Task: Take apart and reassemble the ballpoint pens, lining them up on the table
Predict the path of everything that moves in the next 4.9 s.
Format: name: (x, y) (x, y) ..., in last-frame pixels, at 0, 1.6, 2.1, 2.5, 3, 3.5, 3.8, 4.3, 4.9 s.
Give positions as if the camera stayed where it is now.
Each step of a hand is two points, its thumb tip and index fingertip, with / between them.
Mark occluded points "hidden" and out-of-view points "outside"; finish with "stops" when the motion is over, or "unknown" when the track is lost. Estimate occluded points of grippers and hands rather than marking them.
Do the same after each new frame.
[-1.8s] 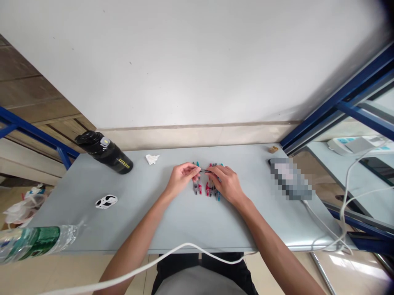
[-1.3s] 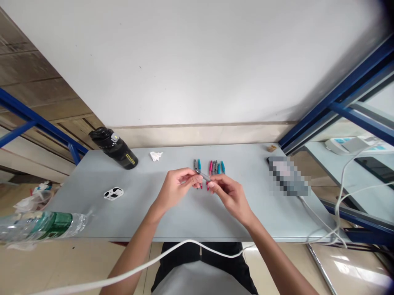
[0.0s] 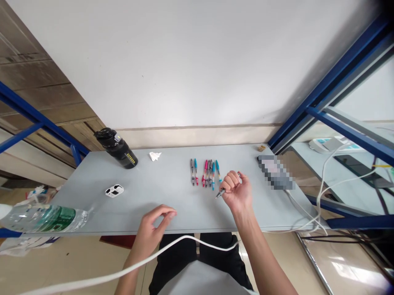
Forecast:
gray ballpoint pen: (228, 186) (228, 176) stops
white and black earbud case: (114, 191) (150, 192) (203, 200) (217, 204) (243, 203) (242, 200) (242, 199) (242, 201) (241, 205)
left hand: (173, 214)/(176, 216) (157, 192)/(155, 189) (214, 207)/(209, 197) (224, 212)/(224, 205) (248, 214)/(252, 191) (239, 202)/(243, 196) (240, 204)/(242, 197) (239, 203)/(245, 199) (246, 211)/(249, 196)
right hand: (239, 168)/(241, 184) (227, 185)/(226, 171) unknown

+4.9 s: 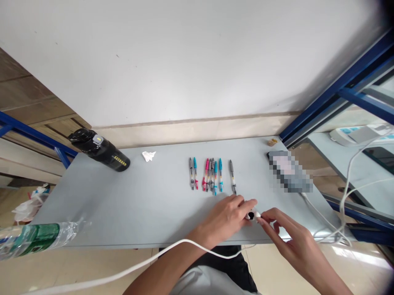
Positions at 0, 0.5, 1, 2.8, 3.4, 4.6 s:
white and black earbud case: (248, 215) (251, 213) (265, 210) (287, 193) (280, 197) (277, 195)
white charging cable: (323, 216) (323, 216) (323, 216) hidden (323, 230) (315, 228)
left hand: (255, 222)/(258, 205) (257, 222)/(253, 209) (269, 219)/(259, 206) (293, 202)/(293, 186) (275, 199)/(291, 191) (285, 198)/(294, 186)
right hand: (262, 223)/(260, 223) (256, 223)/(261, 227) (284, 213)/(291, 204) unknown

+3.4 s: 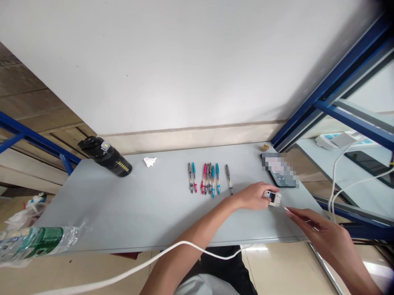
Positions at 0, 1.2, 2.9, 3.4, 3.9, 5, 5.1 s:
gray ballpoint pen: (190, 178) (190, 178) (190, 178) (190, 175) (176, 162) (191, 164) (194, 167)
white and black earbud case: (273, 197) (269, 195) (285, 193) stops
white charging cable: (310, 225) (303, 222) (305, 216) (302, 218) (299, 216) stops
left hand: (269, 200)/(283, 192) (277, 198)/(284, 187) (272, 189)/(277, 182) (189, 179)/(190, 173) (181, 167)/(180, 164) (188, 164)/(190, 161) (185, 162)/(189, 157)
right hand: (291, 216)/(289, 212) (288, 210)/(281, 207) (293, 206)/(292, 203) (288, 206)/(292, 198) (241, 201)/(241, 190) (196, 168)/(191, 167) (198, 170)/(193, 170)

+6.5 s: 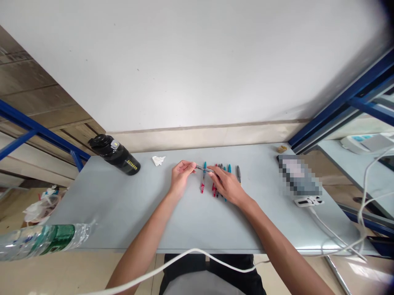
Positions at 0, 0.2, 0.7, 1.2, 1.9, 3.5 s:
gray ballpoint pen: (207, 170) (207, 172) (206, 171) (209, 167) (203, 167) (187, 160)
left hand: (195, 163)/(193, 166) (196, 164)/(191, 169) (195, 163)/(191, 171) (175, 155)/(177, 162) (180, 156)/(181, 164) (190, 163)/(192, 161)
right hand: (212, 174)/(207, 170) (212, 174)/(208, 174) (212, 174)/(208, 173) (215, 171)/(211, 170) (214, 172)/(210, 171) (250, 169)/(258, 158)

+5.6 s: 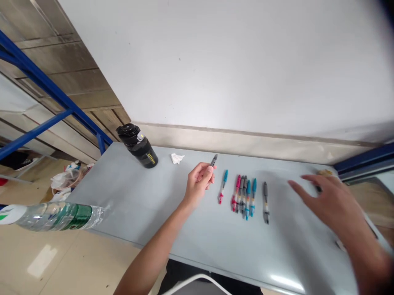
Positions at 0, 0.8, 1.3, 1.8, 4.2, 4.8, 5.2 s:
gray ballpoint pen: (209, 168) (234, 188) (232, 189) (230, 182) (198, 164) (200, 166) (219, 177)
left hand: (212, 167)/(215, 170) (236, 190)/(238, 186) (233, 191)/(237, 188) (231, 187)/(232, 183) (197, 159)/(207, 160) (201, 162)/(205, 168) (220, 175)/(225, 182)

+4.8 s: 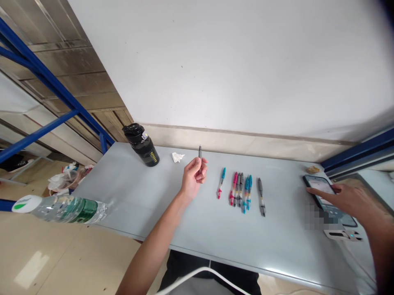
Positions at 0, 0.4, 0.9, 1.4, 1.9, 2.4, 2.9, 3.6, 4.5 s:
gray ballpoint pen: (200, 162) (218, 172) (228, 176) (235, 179) (234, 176) (235, 177) (243, 179) (281, 187) (264, 196)
blue and pink ballpoint pen: (221, 184) (221, 184) (221, 184) (221, 184) (221, 184) (221, 184) (221, 184) (220, 181) (216, 169)
left hand: (201, 158)/(205, 164) (219, 169)/(223, 177) (229, 178)/(230, 177) (223, 172)/(222, 171) (222, 171)/(220, 171) (225, 179)/(223, 174) (232, 184)/(232, 179) (227, 186)/(225, 183) (219, 169)/(217, 164)
right hand: (307, 192)/(326, 192) (275, 179)/(279, 174) (238, 181)/(234, 193) (241, 181)/(237, 187) (247, 178)/(245, 186) (246, 179)/(241, 182) (261, 174)/(254, 179) (304, 175)/(297, 191) (257, 207)/(259, 190)

